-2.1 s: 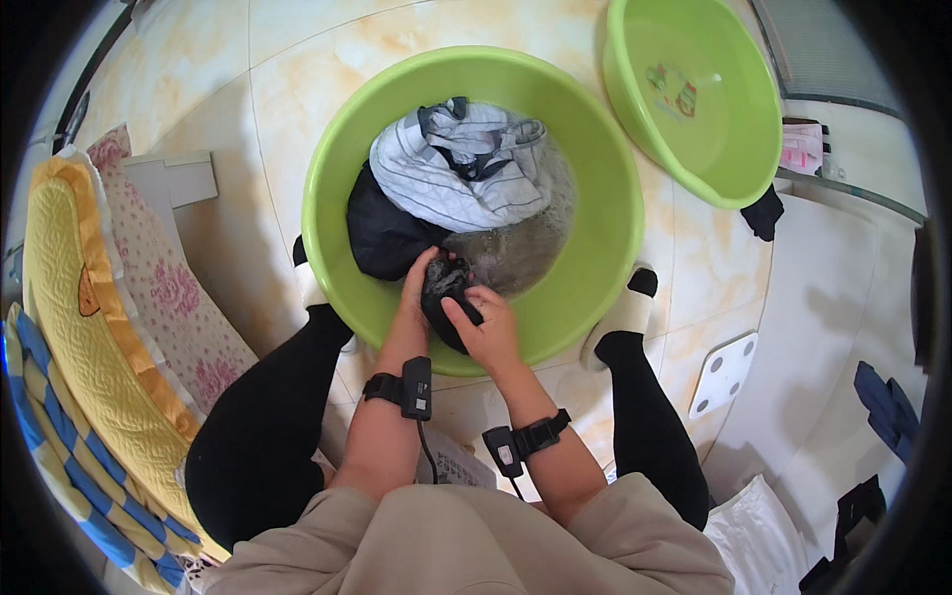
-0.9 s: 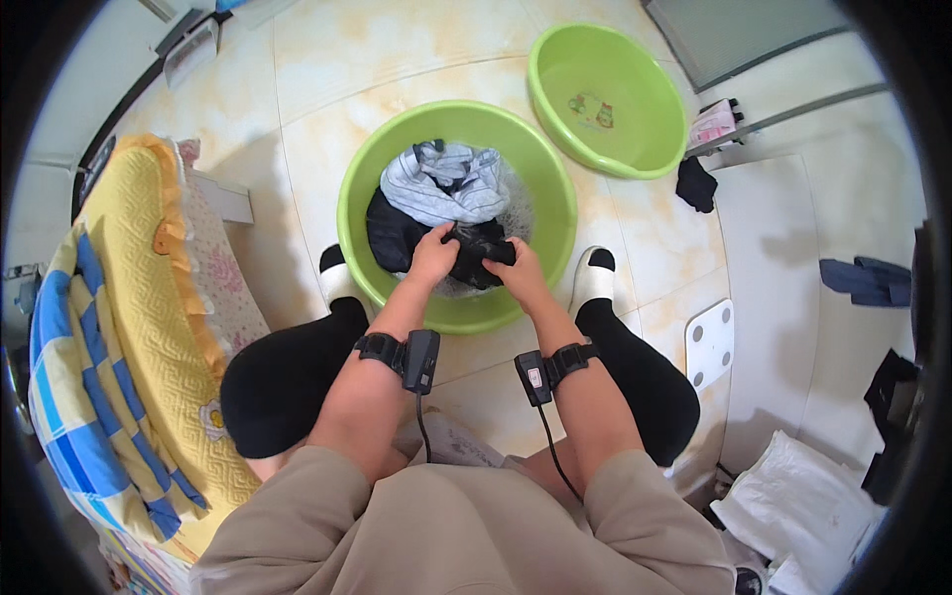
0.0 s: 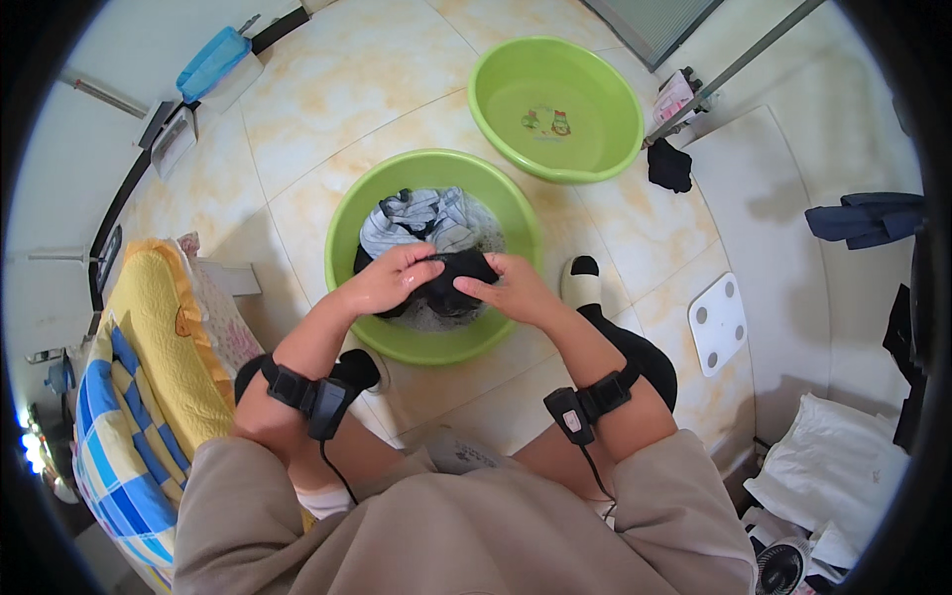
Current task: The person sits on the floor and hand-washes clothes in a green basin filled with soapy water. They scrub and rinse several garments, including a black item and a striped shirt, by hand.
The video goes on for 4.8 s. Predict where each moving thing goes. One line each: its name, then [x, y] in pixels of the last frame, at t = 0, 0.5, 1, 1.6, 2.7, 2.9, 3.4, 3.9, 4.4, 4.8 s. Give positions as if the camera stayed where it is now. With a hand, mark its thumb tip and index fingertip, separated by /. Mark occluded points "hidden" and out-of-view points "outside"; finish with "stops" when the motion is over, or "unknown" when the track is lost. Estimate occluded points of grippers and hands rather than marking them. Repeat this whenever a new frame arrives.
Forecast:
small black garment: [455, 280] [449, 287] [461, 295] [437, 303] [427, 265] [418, 267] [419, 295] [418, 304] [437, 301] [442, 279]
left hand: [442, 268]/[438, 277] [438, 247]/[438, 248] [423, 245]/[430, 269] [437, 247]/[452, 257] [411, 227]/[426, 229] [399, 208]/[415, 217] [440, 228]/[438, 249] [426, 226]/[444, 238] [439, 241]/[455, 255] [449, 293]/[440, 274]
right hand: [461, 291]/[468, 274] [475, 257]/[468, 253] [408, 294]/[425, 305] [439, 243]/[439, 271] [459, 218]/[446, 242] [437, 249]/[431, 253] [406, 270]/[425, 270] [413, 249]/[426, 267] [441, 227]/[450, 253] [431, 231]/[442, 257]

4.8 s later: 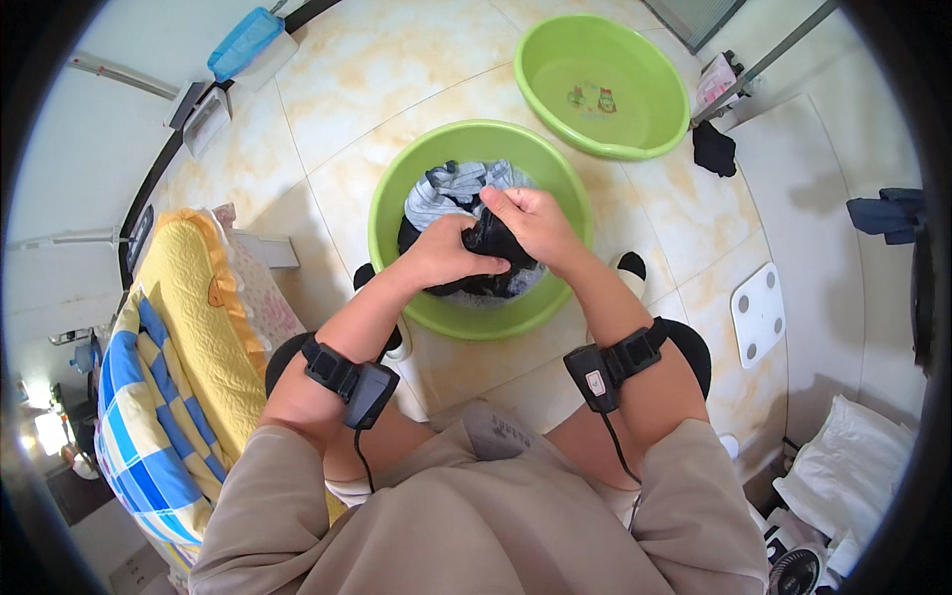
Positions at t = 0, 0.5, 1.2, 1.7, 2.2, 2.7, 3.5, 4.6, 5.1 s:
small black garment: [495, 247] [475, 238] [474, 281] [479, 264] [485, 235] [498, 220] [479, 234] [491, 230] [468, 212]
left hand: [503, 261]/[493, 243] [457, 172]/[475, 190] [472, 204]/[489, 215] [472, 200]/[492, 212] [456, 194]/[465, 208] [487, 263]/[482, 244] [467, 188]/[478, 191] [469, 232]/[470, 229] [431, 171]/[447, 201]
right hand: [486, 196]/[495, 225] [500, 194]/[491, 199] [475, 198]/[479, 228] [476, 195]/[478, 222] [497, 176]/[491, 200] [502, 187]/[496, 181] [495, 221]/[493, 204] [518, 203]/[511, 194] [425, 242]/[441, 240]

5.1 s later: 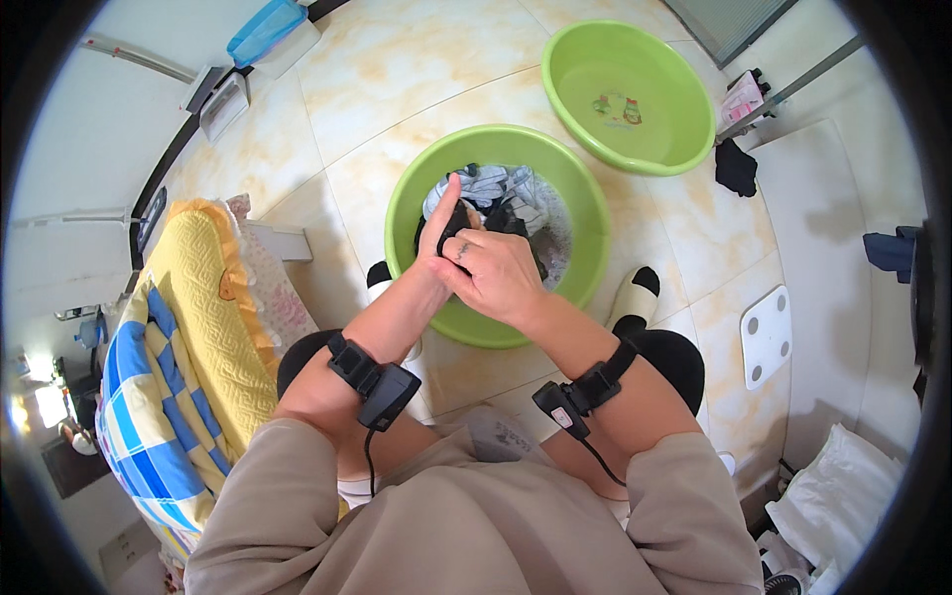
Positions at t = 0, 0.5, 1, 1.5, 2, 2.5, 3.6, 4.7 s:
small black garment: [491, 225] [489, 280] [484, 274] [487, 246] [490, 277] [539, 271] [503, 287] [520, 303]
left hand: [455, 178]/[470, 210] [485, 212]/[505, 214] [481, 201]/[500, 212] [461, 194]/[488, 206] [462, 249]/[498, 253] [514, 258]/[528, 259] [491, 276]/[510, 288] [507, 283]/[516, 284]
right hand: [446, 253]/[461, 252] [475, 215]/[487, 241] [456, 217]/[469, 231] [506, 198]/[505, 217] [502, 271]/[501, 256] [531, 262]/[554, 238] [514, 261]/[526, 273] [509, 276]/[519, 280]

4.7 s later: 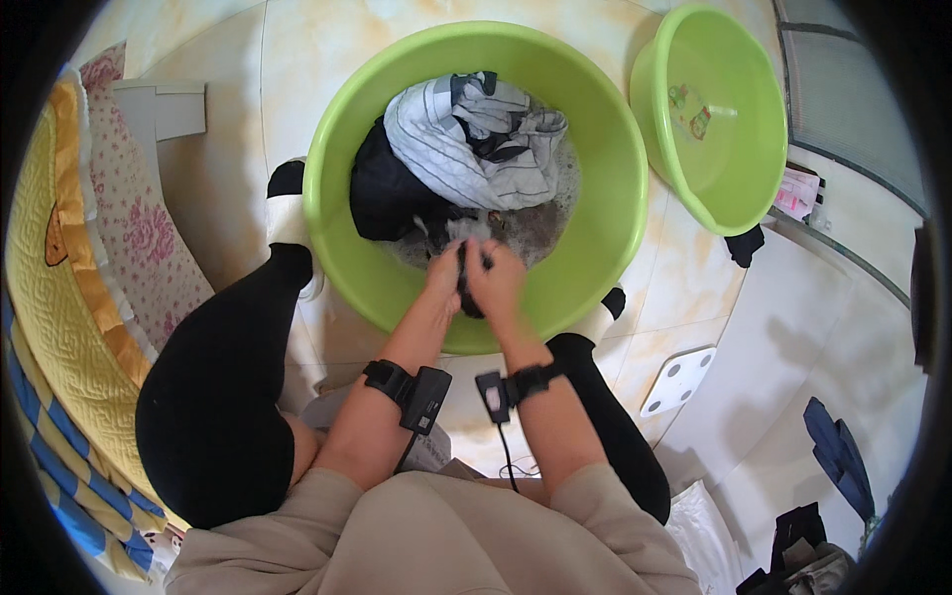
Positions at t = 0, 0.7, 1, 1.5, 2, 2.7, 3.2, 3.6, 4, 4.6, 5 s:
small black garment: [469, 278] [452, 266] [462, 268] [462, 251] [455, 282] [459, 269] [477, 268] [462, 252] [457, 275] [459, 261] [457, 284]
left hand: [460, 240]/[467, 242] [427, 215]/[458, 222] [446, 230]/[462, 235] [429, 233]/[415, 231] [445, 237]/[465, 243] [434, 222]/[451, 228] [467, 236]/[473, 241] [435, 231]/[430, 231] [457, 224]/[472, 239] [426, 230]/[429, 233] [461, 224]/[473, 236]
right hand: [472, 245]/[481, 252] [448, 287]/[470, 293] [470, 246]/[479, 258] [472, 238]/[497, 238] [459, 249]/[467, 260] [458, 273]/[468, 270] [502, 230]/[514, 235] [479, 236]/[504, 232] [448, 269]/[452, 273] [476, 238]/[502, 233] [456, 268]/[466, 272]

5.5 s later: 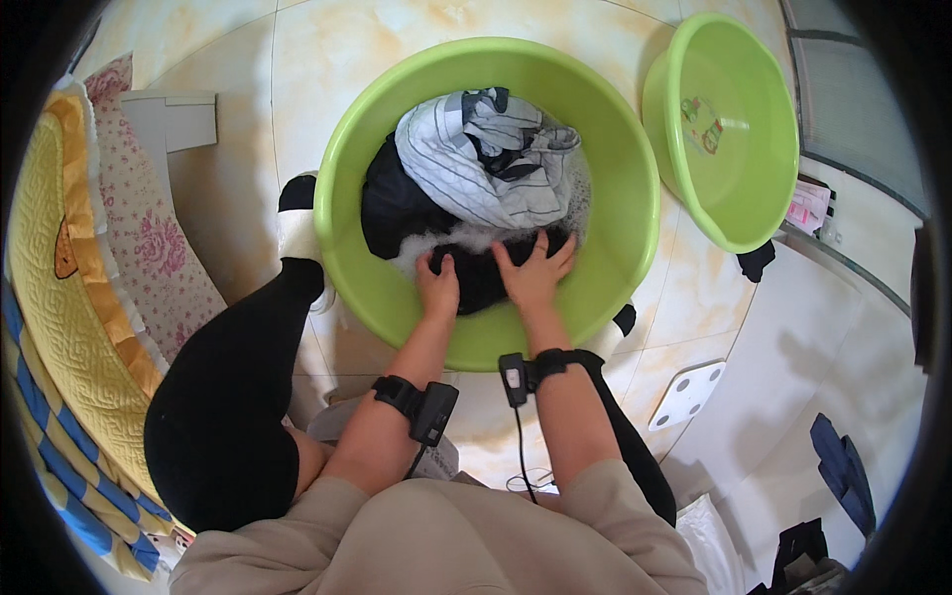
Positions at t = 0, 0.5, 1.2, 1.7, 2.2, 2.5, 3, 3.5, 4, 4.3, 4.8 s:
small black garment: [483, 271] [474, 299] [461, 269] [467, 267] [470, 302] [487, 267] [466, 289] [492, 269] [463, 292] [467, 293] [482, 269]
left hand: [449, 250]/[434, 252] [476, 241]/[488, 253] [426, 238]/[408, 239] [440, 242]/[432, 248] [469, 248]/[478, 255] [448, 244]/[432, 246] [453, 238]/[474, 256] [461, 246]/[450, 249] [447, 233]/[470, 247] [473, 244]/[481, 253] [446, 281]/[422, 246]
right hand: [511, 245]/[543, 238] [467, 293]/[476, 303] [490, 238]/[510, 237] [480, 253]/[512, 246] [472, 274]/[483, 282] [512, 245]/[540, 240] [450, 298]/[463, 294] [529, 238]/[542, 246] [456, 297]/[468, 306] [475, 267]/[483, 284] [515, 281]/[541, 247]

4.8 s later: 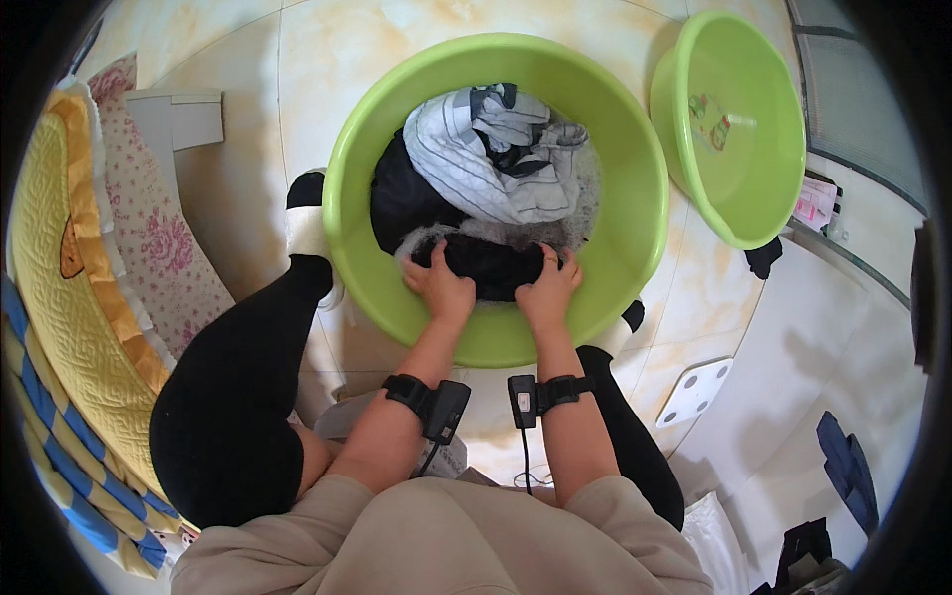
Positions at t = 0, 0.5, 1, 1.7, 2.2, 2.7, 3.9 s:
small black garment: [491, 265] [483, 287] [501, 269] [472, 284] [489, 257] [476, 288] [487, 282]
left hand: [455, 277]/[431, 242] [469, 236]/[487, 253] [478, 250]/[466, 247] [471, 241]/[486, 251] [455, 237]/[441, 240] [481, 241]/[493, 245] [496, 244]/[501, 257]
right hand: [523, 277]/[550, 243] [462, 289]/[487, 282] [532, 236]/[553, 234] [478, 276]/[485, 281] [518, 237]/[546, 229] [472, 284]/[481, 293] [489, 278]/[498, 281]

